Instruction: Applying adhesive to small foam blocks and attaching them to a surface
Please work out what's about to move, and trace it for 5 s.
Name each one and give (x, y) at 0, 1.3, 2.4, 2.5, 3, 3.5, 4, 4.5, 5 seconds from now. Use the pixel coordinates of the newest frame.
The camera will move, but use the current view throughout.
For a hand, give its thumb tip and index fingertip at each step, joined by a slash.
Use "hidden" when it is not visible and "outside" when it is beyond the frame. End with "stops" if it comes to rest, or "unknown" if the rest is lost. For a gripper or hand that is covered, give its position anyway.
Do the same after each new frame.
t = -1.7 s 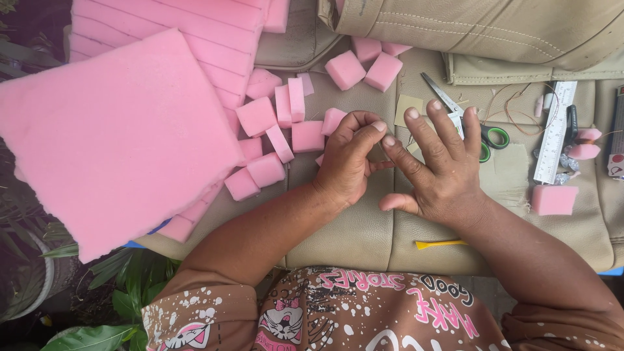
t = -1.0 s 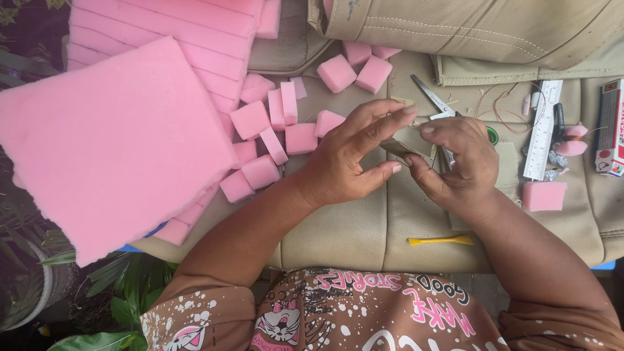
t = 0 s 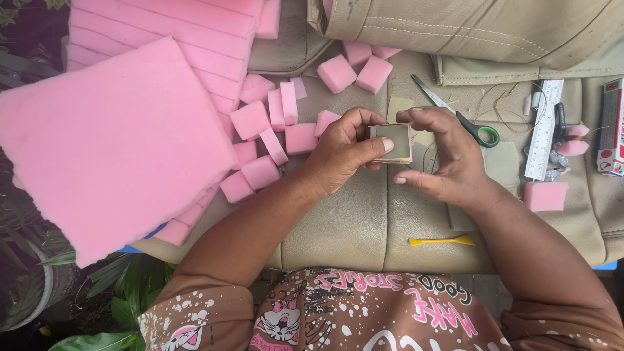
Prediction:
leather-covered foam block: (391, 143) (411, 154) (493, 103) stops
pink foam block: (327, 122) (327, 122) (327, 122) (327, 122) (337, 125) (347, 128) (386, 158) (367, 147) (361, 156)
left hand: (389, 144)/(385, 126) (406, 174)/(414, 133) (390, 139)/(397, 118) (389, 140)/(398, 118) (355, 105)/(358, 94) (336, 91)/(337, 77) (377, 153)/(375, 140) (361, 148)/(371, 141) (360, 171)/(354, 145)
right hand: (395, 175)/(417, 113) (414, 175)/(421, 157) (498, 121)/(497, 93) (502, 122)/(503, 87) (401, 145)/(394, 131) (351, 146)/(347, 111) (458, 134)/(471, 136) (411, 113)/(408, 101) (414, 110)/(418, 105)

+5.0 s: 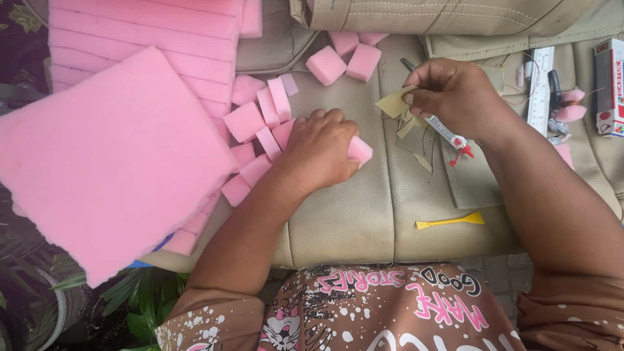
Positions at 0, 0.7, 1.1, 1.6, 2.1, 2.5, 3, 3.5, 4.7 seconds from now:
pink foam block: (359, 150) (374, 132) (374, 135) (377, 112) (394, 115) (380, 138) (372, 138) hidden (349, 123)
beige leather square: (394, 102) (388, 126) (384, 129) (380, 126) (396, 132) (411, 96) (370, 115) (378, 119) (383, 127)
Castol glue tube: (448, 134) (448, 134) (448, 134) (448, 134) (448, 134) (448, 134) (431, 121) (469, 109) (432, 144)
left hand: (359, 164)/(350, 139) (359, 135)/(385, 104) (359, 135)/(387, 104) (373, 128)/(381, 96) (384, 145)/(396, 105) (372, 134)/(384, 109) (365, 119)/(373, 102) (375, 135)/(385, 110) (383, 142)/(399, 121)
right hand: (406, 97)/(410, 92) (409, 122)/(405, 126) (400, 126)/(396, 133) (429, 118)/(425, 91) (412, 131)/(424, 107) (425, 101)/(442, 100) (434, 131)/(453, 111) (446, 120)/(469, 97) (410, 144)/(429, 147)

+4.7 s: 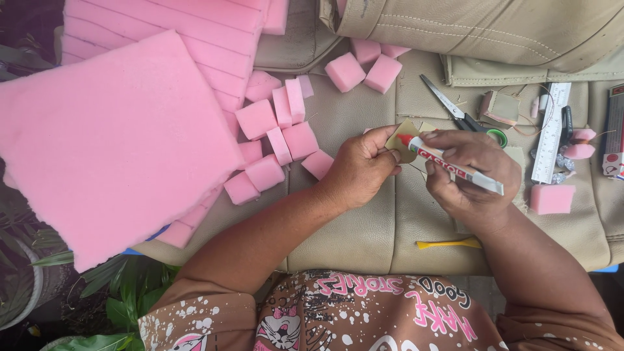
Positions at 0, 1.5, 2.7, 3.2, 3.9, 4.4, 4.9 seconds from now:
pink foam block: (369, 132) (373, 133) (391, 149) (392, 149) hidden hidden hidden
beige leather square: (404, 140) (410, 144) (391, 121) (393, 123) stops
Castol glue tube: (451, 164) (464, 156) (454, 157) (467, 150) (471, 152) (469, 154) (451, 169)
left hand: (398, 154)/(417, 136) (401, 159)/(419, 134) (385, 134)/(395, 113) (388, 136)/(397, 109) stops
right hand: (429, 161)/(448, 167) (445, 152)/(468, 148) (434, 152)/(455, 150) (445, 143)/(471, 141) (449, 146)/(476, 141) (446, 146)/(474, 143) (430, 164)/(453, 160)

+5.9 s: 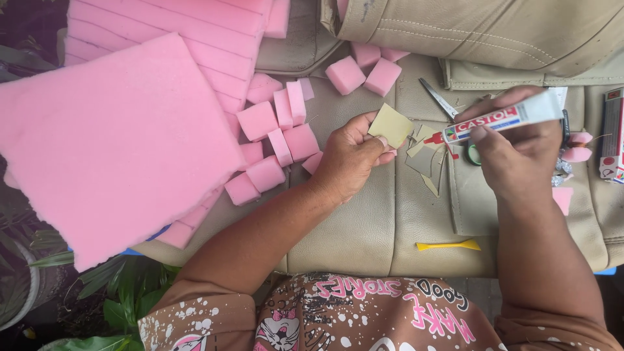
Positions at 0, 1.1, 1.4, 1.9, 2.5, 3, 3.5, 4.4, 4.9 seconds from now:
pink foam block: hidden hidden hidden hidden hidden hidden hidden (385, 134) (414, 152)
beige leather square: (391, 126) (401, 133) (403, 132) (401, 137) (401, 138) (397, 130) (408, 145) (446, 106) (442, 137)
Castol glue tube: (493, 121) (454, 158) (448, 167) (460, 155) (465, 152) (442, 160) stops
left hand: (385, 140)/(393, 115) (388, 149)/(409, 126) (389, 152)/(413, 132) (391, 151)/(411, 131) (389, 151)/(410, 129) (384, 146)/(397, 123) (395, 151)/(409, 134) (404, 147)/(397, 122) (406, 152)/(415, 124)
right hand: (475, 126)/(500, 107) (433, 155)/(452, 164) (428, 167)/(450, 166) (439, 151)/(457, 160) (442, 150)/(467, 148) (437, 136)/(445, 110) (426, 142)/(421, 140) (467, 110)/(468, 109) (457, 134)/(457, 129)

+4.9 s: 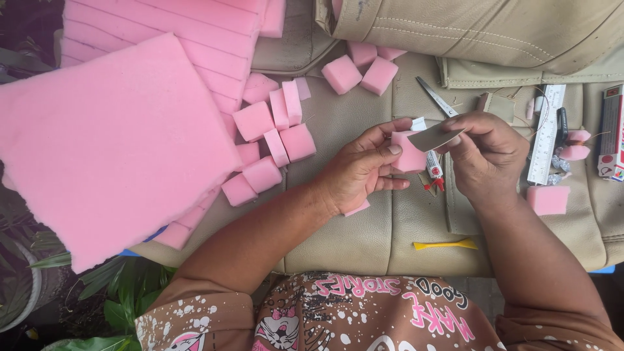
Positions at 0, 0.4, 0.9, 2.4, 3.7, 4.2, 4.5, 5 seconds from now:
pink foam block: (408, 152) (406, 147) (408, 139) (409, 142) (398, 130) (394, 139) (400, 138) (399, 135)
beige leather square: (435, 137) (424, 148) (422, 153) (415, 156) (404, 146) (403, 153) (403, 136) (421, 125)
left hand: (400, 152)/(409, 124) (398, 146)/(413, 123) (398, 147)/(411, 122) (405, 155)/(409, 132) (397, 140)/(395, 124) (399, 142)/(397, 128) (391, 134)/(387, 129) (397, 144)/(388, 106)
right hand: (450, 134)/(451, 129) (444, 144)/(444, 141) (447, 146)/(443, 147) (423, 153)/(436, 134) (403, 156)/(406, 114) (406, 162)/(406, 114) (406, 149)/(412, 107) (434, 137)/(442, 112)

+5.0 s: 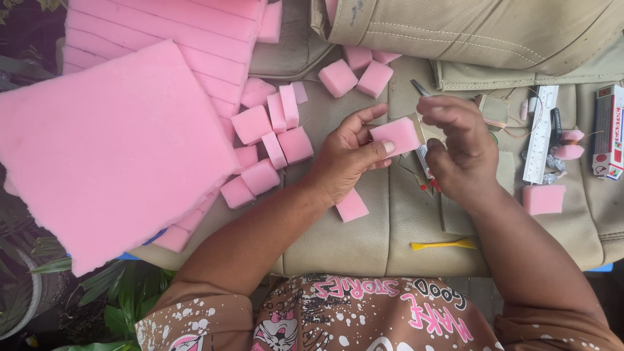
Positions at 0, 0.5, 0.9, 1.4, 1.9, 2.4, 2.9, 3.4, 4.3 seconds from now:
pink foam block: (395, 137) (400, 139) (401, 145) (372, 131) (348, 105) (347, 100) (347, 103) (356, 114) (358, 117)
beige leather square: (416, 127) (413, 126) (402, 132) (391, 122) (366, 91) (362, 81) (363, 85) (372, 96) (377, 101)
green and black scissors: (425, 93) (425, 93) (425, 93) (425, 93) (462, 119) (461, 95) (405, 120) (403, 120) (396, 122)
left hand: (393, 146)/(383, 109) (400, 155)/(394, 122) (401, 158)/(400, 124) (382, 136)/(380, 111) (357, 110)/(354, 87) (348, 104)/(345, 79) (351, 108)/(346, 84) (361, 121)/(358, 92) (363, 120)/(361, 97)
right hand: (429, 139)/(435, 114) (409, 154)/(427, 105) (408, 155)/(417, 126) (481, 120)/(470, 113) (470, 148)/(484, 143) (457, 150)/(456, 128) (408, 184)/(415, 157) (407, 189)/(419, 166) (397, 181)/(417, 172)

